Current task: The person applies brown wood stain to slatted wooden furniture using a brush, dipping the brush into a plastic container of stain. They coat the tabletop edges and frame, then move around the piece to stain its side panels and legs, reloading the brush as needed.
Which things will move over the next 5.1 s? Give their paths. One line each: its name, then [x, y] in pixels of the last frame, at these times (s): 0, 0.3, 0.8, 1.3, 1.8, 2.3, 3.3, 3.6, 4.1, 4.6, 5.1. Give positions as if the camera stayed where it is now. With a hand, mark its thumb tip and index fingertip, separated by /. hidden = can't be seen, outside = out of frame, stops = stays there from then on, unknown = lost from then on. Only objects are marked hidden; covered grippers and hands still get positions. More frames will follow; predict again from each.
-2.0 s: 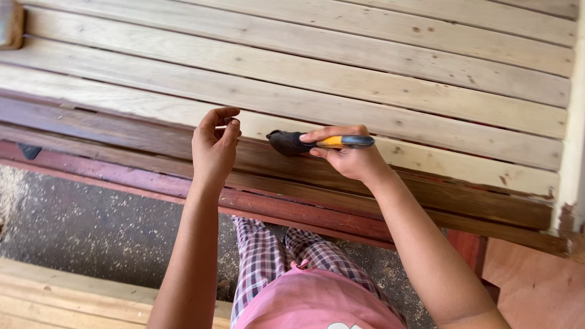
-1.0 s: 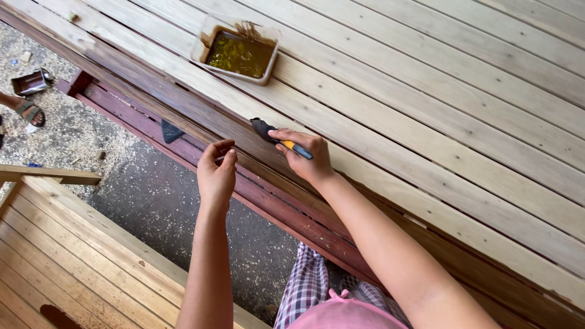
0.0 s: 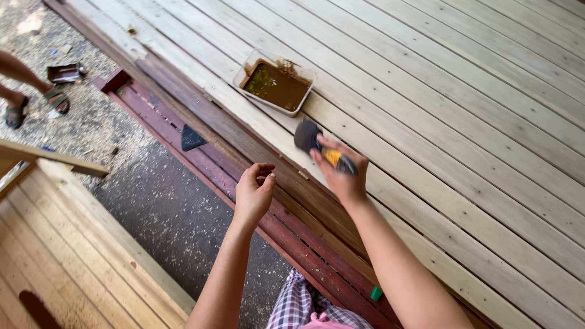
paintbrush with yellow and grey handle: [325, 151] [300, 86] [281, 92] [181, 67] [119, 25] [187, 71] [166, 48] [164, 52] [146, 46] [269, 95] [299, 106]
left hand: [272, 173]/[272, 165] [254, 169]/[253, 161] [208, 146]/[210, 139] [155, 109]/[157, 103] [115, 76]/[118, 72] [112, 66]/[116, 62] [124, 39]/[129, 36] [128, 38]/[134, 36] [121, 38]/[126, 35] [214, 69]/[220, 66] [262, 97]/[262, 96]
right hand: [313, 152]/[318, 139] [290, 88]/[296, 75] [269, 92]/[279, 84] [170, 65]/[177, 55] [110, 24]/[112, 12] [180, 77]/[179, 66] [159, 54]/[158, 44] [155, 55]/[158, 47] [140, 51]/[143, 41] [259, 96]/[270, 86] [290, 103]/[302, 98]

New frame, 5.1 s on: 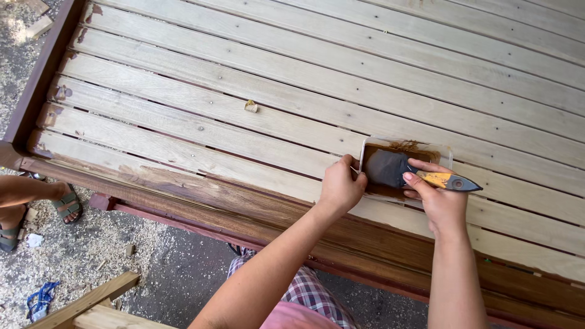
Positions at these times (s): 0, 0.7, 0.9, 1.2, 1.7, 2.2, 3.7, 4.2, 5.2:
paintbrush with yellow and grey handle: [419, 175] [296, 134] [251, 120] [202, 102] [177, 157] [110, 148] [147, 151] [163, 150] [195, 113]
clear plastic container of brown stain: [406, 170] [269, 140] [222, 131] [152, 107] stops
left hand: [361, 175]/[356, 170] [247, 147]/[243, 141] [205, 140]/[202, 133] [148, 145]/[147, 137] [84, 171]/[85, 163] [81, 176]/[79, 168] [53, 180]/[54, 173] [64, 172]/[66, 166] [94, 158]/[96, 152]
right hand: [407, 175]/[413, 163] [285, 137]/[289, 124] [241, 123]/[245, 110] [191, 104]/[193, 91] [168, 162]/[169, 148] [103, 159]/[96, 144] [135, 154]/[135, 140] [156, 153]/[157, 143] [185, 114]/[189, 102]

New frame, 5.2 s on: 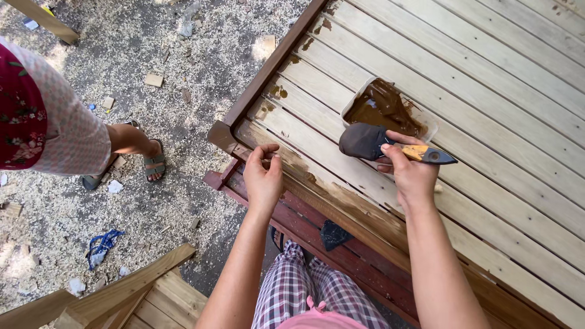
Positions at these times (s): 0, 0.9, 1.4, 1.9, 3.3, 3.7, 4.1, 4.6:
paintbrush with yellow and grey handle: [395, 149] [432, 140] [394, 139] [396, 145] [396, 137] [405, 156] [415, 228] [324, 186]
clear plastic container of brown stain: [388, 119] [386, 125] [364, 133] [365, 121] stops
left hand: [276, 157]/[276, 150] [337, 116]/[334, 116] [310, 135]/[307, 136] [312, 118]/[307, 117] [293, 165]/[289, 159] [293, 170]/[290, 164] [298, 182]/[295, 175] [298, 169]/[296, 162]
right hand: [386, 148]/[390, 136] [423, 134]/[431, 126] [384, 137]/[388, 127] [390, 149]/[388, 136] [379, 143]/[380, 130] [394, 163]/[392, 149] [409, 239]/[401, 225] [319, 194]/[315, 182]

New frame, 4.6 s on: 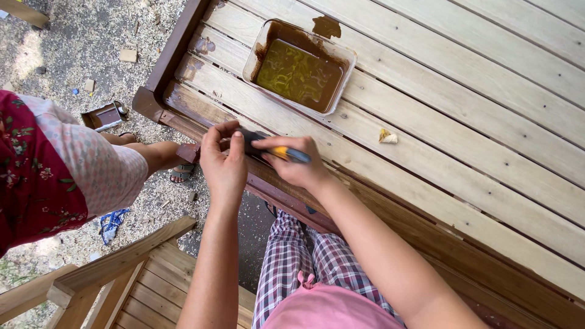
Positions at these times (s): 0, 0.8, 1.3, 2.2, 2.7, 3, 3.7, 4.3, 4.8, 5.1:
paintbrush with yellow and grey handle: [270, 148] [382, 196] [458, 246] [305, 151] [340, 163] [390, 190] [419, 203] [210, 83] [330, 74] [317, 138]
left hand: [237, 131]/[236, 125] [224, 142]/[224, 136] [250, 138]/[249, 132] [266, 143]/[266, 138] [270, 151]/[270, 145] [275, 147]/[275, 142] [257, 117]/[260, 111] [183, 105]/[188, 100] [207, 92]/[208, 87] [204, 105]/[206, 99]
right hand: [266, 156]/[258, 144] [373, 206]/[368, 193] [445, 253]/[439, 238] [297, 161]/[298, 143] [329, 170]/[329, 156] [377, 194]/[378, 180] [407, 206]/[404, 195] [208, 93]/[198, 78] [317, 81]/[319, 63] [307, 145]/[300, 131]

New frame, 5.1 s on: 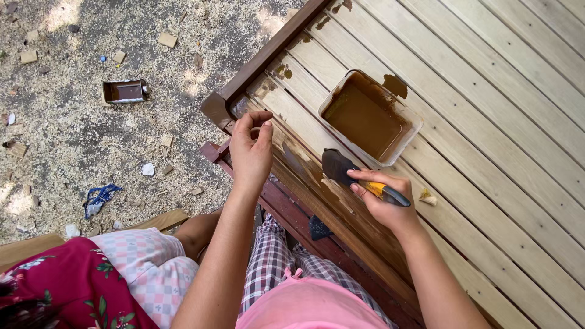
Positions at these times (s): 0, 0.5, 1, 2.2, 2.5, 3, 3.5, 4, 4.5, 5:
paintbrush with yellow and grey handle: [364, 181] [383, 213] [421, 228] [373, 193] [334, 165] [276, 117] [363, 193] [388, 128] [354, 149] [262, 123]
left hand: [268, 124]/[269, 118] [279, 126]/[281, 119] [282, 130]/[283, 125] [290, 139]/[292, 134] [285, 137]/[287, 132] [253, 135]/[255, 130] [249, 101]/[254, 98] [244, 98]/[249, 94] [236, 98]/[240, 93] [196, 121]/[200, 115]
right hand: [352, 185]/[351, 171] [372, 217]/[373, 203] [405, 229]/[409, 213] [362, 196]/[362, 185] [328, 173]/[326, 161] [267, 121]/[271, 105] [351, 198]/[350, 184] [373, 129]/[381, 114] [343, 156]/[346, 140] [258, 131]/[254, 117]

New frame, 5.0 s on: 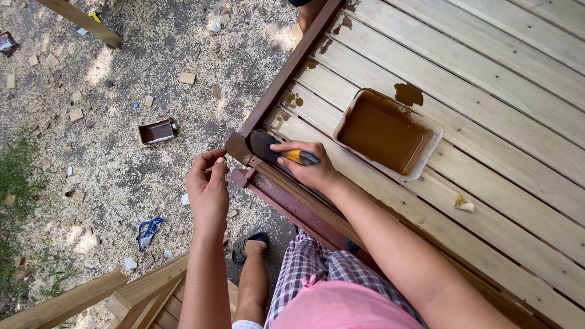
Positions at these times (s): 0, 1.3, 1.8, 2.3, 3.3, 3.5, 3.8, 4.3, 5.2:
paintbrush with yellow and grey handle: [282, 152] [322, 178] [322, 190] [421, 184] [321, 159] [342, 174] [275, 140] [316, 154] [301, 159]
left hand: [221, 161]/[225, 154] [266, 152]/[272, 145] [270, 154]/[275, 149] [287, 154]/[291, 148] [263, 168]/[267, 161] [264, 166]/[268, 159] [254, 158]/[258, 150] [262, 158]/[267, 150] [267, 153]/[270, 143]
right hand: [280, 159]/[274, 147] [320, 192]/[314, 184] [316, 197]/[311, 190] [408, 188]/[409, 172] [314, 166]/[312, 151] [331, 179]/[331, 164] [270, 145]/[268, 131] [310, 161]/[308, 146] [312, 164]/[292, 159]

